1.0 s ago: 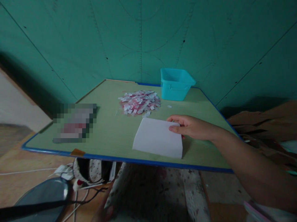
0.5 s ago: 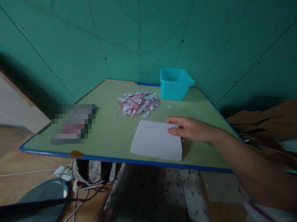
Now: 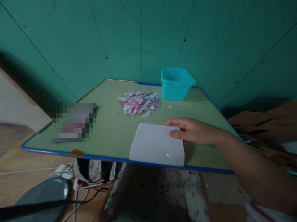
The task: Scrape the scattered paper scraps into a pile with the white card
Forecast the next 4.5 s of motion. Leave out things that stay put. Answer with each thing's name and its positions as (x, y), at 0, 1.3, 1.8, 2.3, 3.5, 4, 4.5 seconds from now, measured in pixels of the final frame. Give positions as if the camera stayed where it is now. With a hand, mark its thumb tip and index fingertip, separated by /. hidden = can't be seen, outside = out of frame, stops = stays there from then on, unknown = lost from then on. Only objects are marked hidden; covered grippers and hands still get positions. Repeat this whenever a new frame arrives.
white card: (158, 144) (157, 138) (157, 137) (155, 143) (174, 101) (173, 100) (176, 97)
floral fabric basket: hidden hidden hidden (158, 196) (158, 195) (153, 196) (146, 196)
right hand: (169, 135)/(165, 134) (170, 129)/(165, 128) (168, 130)/(164, 128) (166, 135)/(160, 131) (183, 99)/(181, 96) (179, 105)/(180, 95) (180, 103)/(185, 94)

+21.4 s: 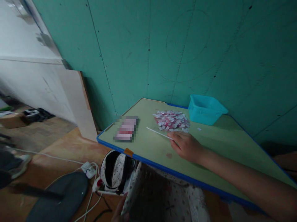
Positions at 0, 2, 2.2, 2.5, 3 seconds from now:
white card: (161, 134) (177, 154) (190, 139) (193, 135) (180, 158)
right hand: (172, 140)/(167, 138) (199, 152)/(186, 152) (204, 143)/(199, 137) (206, 140)/(203, 133) (199, 159)/(193, 159)

